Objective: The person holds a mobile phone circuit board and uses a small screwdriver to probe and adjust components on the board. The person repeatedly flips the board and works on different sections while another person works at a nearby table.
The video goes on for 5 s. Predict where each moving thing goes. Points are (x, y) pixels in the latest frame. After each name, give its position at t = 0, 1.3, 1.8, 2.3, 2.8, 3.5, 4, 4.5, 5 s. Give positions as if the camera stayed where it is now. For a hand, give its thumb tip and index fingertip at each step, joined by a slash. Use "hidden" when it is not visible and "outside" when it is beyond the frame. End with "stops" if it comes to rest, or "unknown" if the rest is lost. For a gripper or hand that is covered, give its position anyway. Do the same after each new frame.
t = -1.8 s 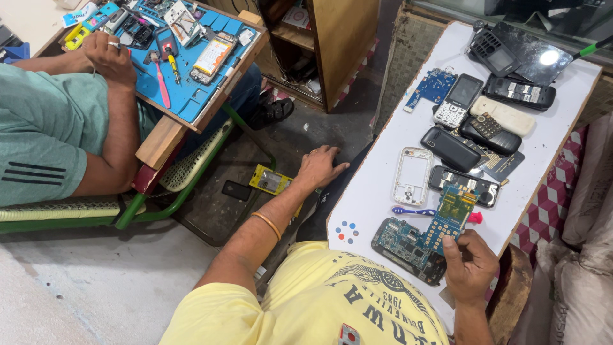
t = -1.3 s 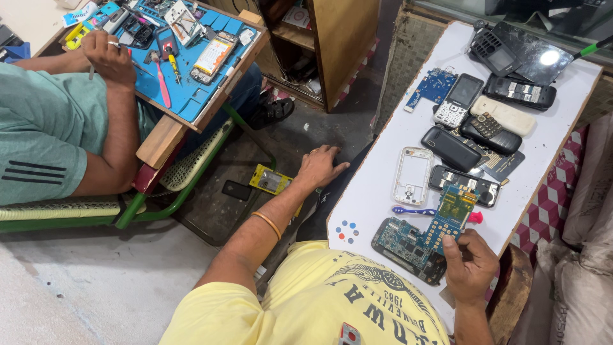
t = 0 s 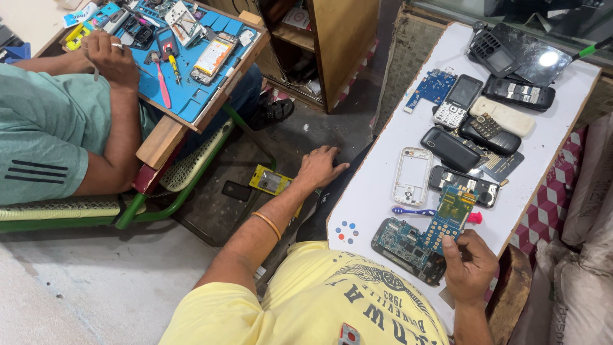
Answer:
blue keypad phone circuit board: (449, 218) (447, 217) (454, 229) (424, 201) (401, 161) (441, 221) (443, 221) (444, 221) (434, 216)
small orange screwdriver: hidden (457, 237) (486, 238) (461, 250) (466, 240) (452, 238) (449, 240) (447, 241) (460, 235)
left hand: (348, 166)/(337, 150) (345, 156)/(340, 146) (435, 230)/(436, 185) (423, 182)/(439, 166) (392, 130)/(423, 118) (452, 202)/(460, 176) (450, 200)/(460, 181) (450, 202)/(460, 184) (438, 190)/(446, 179)
right hand: (446, 238)/(446, 243) (459, 239)/(449, 230) (460, 237)/(465, 237) (418, 259)/(449, 241) (443, 240)/(449, 234) (424, 243)/(433, 234) (422, 244)/(429, 237) (422, 245)/(428, 237) (436, 246)/(438, 240)

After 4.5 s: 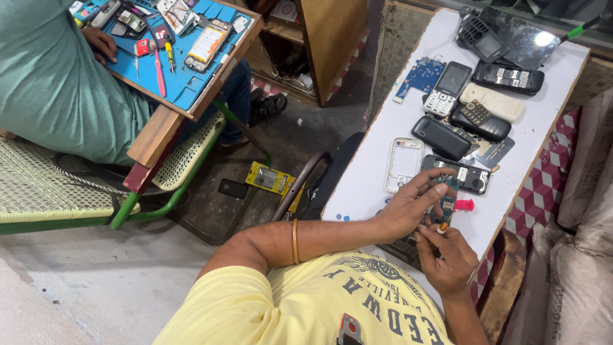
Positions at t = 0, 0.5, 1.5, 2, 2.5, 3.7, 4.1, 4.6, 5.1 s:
blue keypad phone circuit board: (439, 209) (429, 204) (424, 210) (421, 208) (419, 209) (431, 207) (427, 207) (417, 208) (413, 207)
small orange screwdriver: (443, 228) (455, 222) hidden hidden hidden (438, 236) hidden hidden hidden
left hand: (444, 189)/(454, 172) (432, 178)/(440, 167) (435, 188)/(439, 185) (432, 184)/(436, 183) (431, 181)/(433, 184) (423, 174)/(432, 178) (432, 182)/(435, 179) (433, 186)/(439, 183) (429, 181)/(434, 180)
right hand: (418, 233)/(424, 225) (431, 234)/(434, 228) (428, 232)/(426, 231) (423, 233)/(422, 236) (424, 233)/(422, 236) (435, 231)/(429, 229) (425, 233)/(422, 232) (418, 234)/(418, 237) (410, 243)/(412, 239)

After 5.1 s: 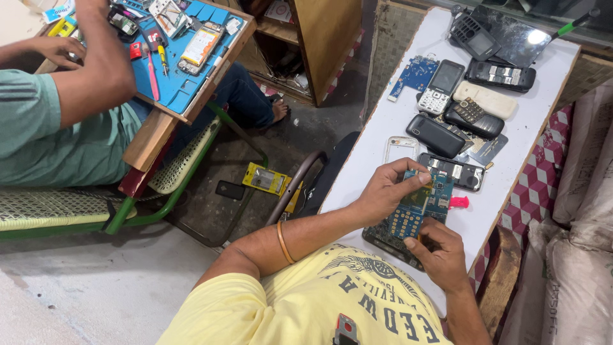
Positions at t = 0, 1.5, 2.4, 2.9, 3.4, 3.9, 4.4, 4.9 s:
blue keypad phone circuit board: (410, 205) (412, 170) (409, 188) (428, 231) (431, 232) (444, 231) (430, 210) (440, 229)
small orange screwdriver: hidden (452, 216) (450, 222) (465, 214) (467, 222) (464, 221) (459, 220) (472, 209)
left hand: (424, 179)/(429, 178) (403, 158)/(425, 175) (400, 172)/(419, 188) (428, 223)/(433, 234) (430, 220)/(432, 235) (429, 237)/(437, 239) (430, 228)/(431, 200) (429, 253)/(435, 235)
right hand: (408, 241)/(409, 237) (426, 224)/(432, 218) (442, 221)/(439, 214) (461, 224)/(457, 214) (462, 229)/(465, 222) (461, 234)/(462, 216) (464, 225)/(457, 214) (472, 222)/(465, 218)

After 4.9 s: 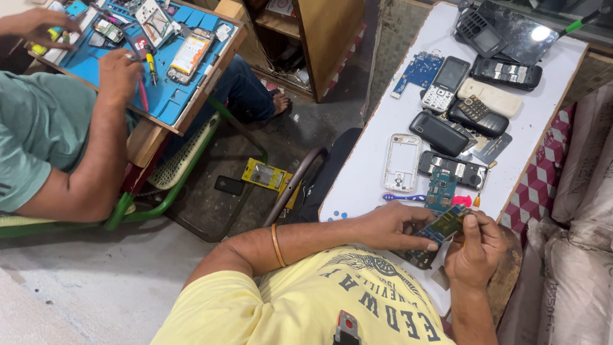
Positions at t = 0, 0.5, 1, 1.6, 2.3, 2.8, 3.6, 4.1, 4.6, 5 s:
blue keypad phone circuit board: (442, 227) (452, 234) (455, 202) (457, 200) (417, 186) (399, 168) (391, 154) stops
small orange screwdriver: (474, 207) (487, 212) hidden hidden (445, 224) (447, 221) (446, 217) (443, 218) stops
left hand: (431, 250)/(436, 232) (425, 271)/(428, 257) (431, 236)/(430, 232) (429, 220)/(431, 203) (418, 183)/(424, 163) (387, 152)/(420, 163) (376, 142)/(407, 148) (374, 138)/(399, 140) (382, 144)/(402, 146) (387, 149)/(403, 145)
right hand: (474, 220)/(467, 216) (491, 218)/(480, 218) (446, 224)/(444, 215) (456, 219)/(449, 220) (415, 229)/(427, 219) (424, 224)/(430, 217) (423, 225)/(428, 218) stops

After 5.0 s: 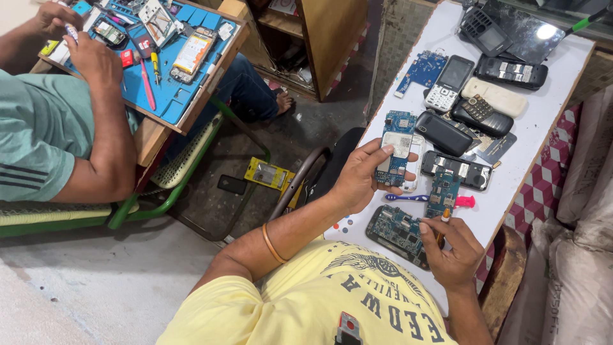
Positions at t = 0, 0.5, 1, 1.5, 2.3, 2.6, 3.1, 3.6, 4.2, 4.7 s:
blue keypad phone circuit board: (395, 149) (407, 162) (438, 202) (437, 201) (439, 201) (441, 203) (438, 204) (438, 204) (430, 189) (412, 174)
small orange screwdriver: (444, 218) (444, 218) (456, 213) (454, 218) (458, 215) (458, 214) (455, 213) (454, 219) (457, 211) (452, 219)
left hand: (389, 148)/(406, 144) (400, 162)/(416, 158) (425, 196)/(443, 195) (426, 204)/(429, 182) (428, 206)/(431, 188) (428, 208)/(430, 191) (427, 207)/(428, 190) (427, 212)/(430, 196) (420, 186)/(421, 166) (400, 161)/(430, 168)
right hand: (423, 226)/(427, 219) (422, 225)/(426, 219) (437, 223)/(440, 221) (435, 225)/(441, 226) (438, 224)/(443, 226) (439, 222)/(443, 224) (439, 224)/(438, 224) (440, 226)/(442, 229) (435, 220)/(439, 214) (446, 226)/(450, 212)

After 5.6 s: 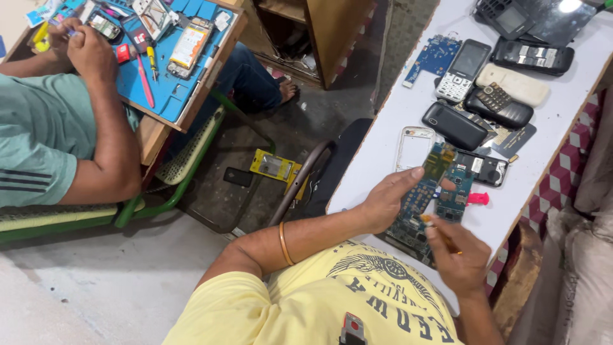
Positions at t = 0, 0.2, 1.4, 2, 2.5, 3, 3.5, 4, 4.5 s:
blue keypad phone circuit board: (425, 184) (428, 184) (445, 185) (419, 168) (427, 179) (429, 180) (431, 187) (432, 194) (434, 200)
small orange screwdriver: (439, 232) (450, 217) (470, 210) (455, 230) (447, 231) (450, 229) (451, 228) (436, 230) (452, 226)
left hand: (417, 169)/(446, 183) (421, 174)/(445, 179) (438, 206)/(444, 174) (410, 152)/(435, 163) (421, 161)/(443, 177) (420, 162)/(442, 178) (426, 169)/(443, 189) (425, 172)/(442, 195) (428, 178)/(444, 199)
right hand: (430, 230)/(434, 216) (443, 222)/(447, 208) (465, 215)/(470, 200) (451, 230)/(448, 215) (442, 233)/(442, 222) (443, 226)/(444, 216) (446, 226)/(446, 218) (432, 232)/(433, 221) (447, 225)/(446, 215)

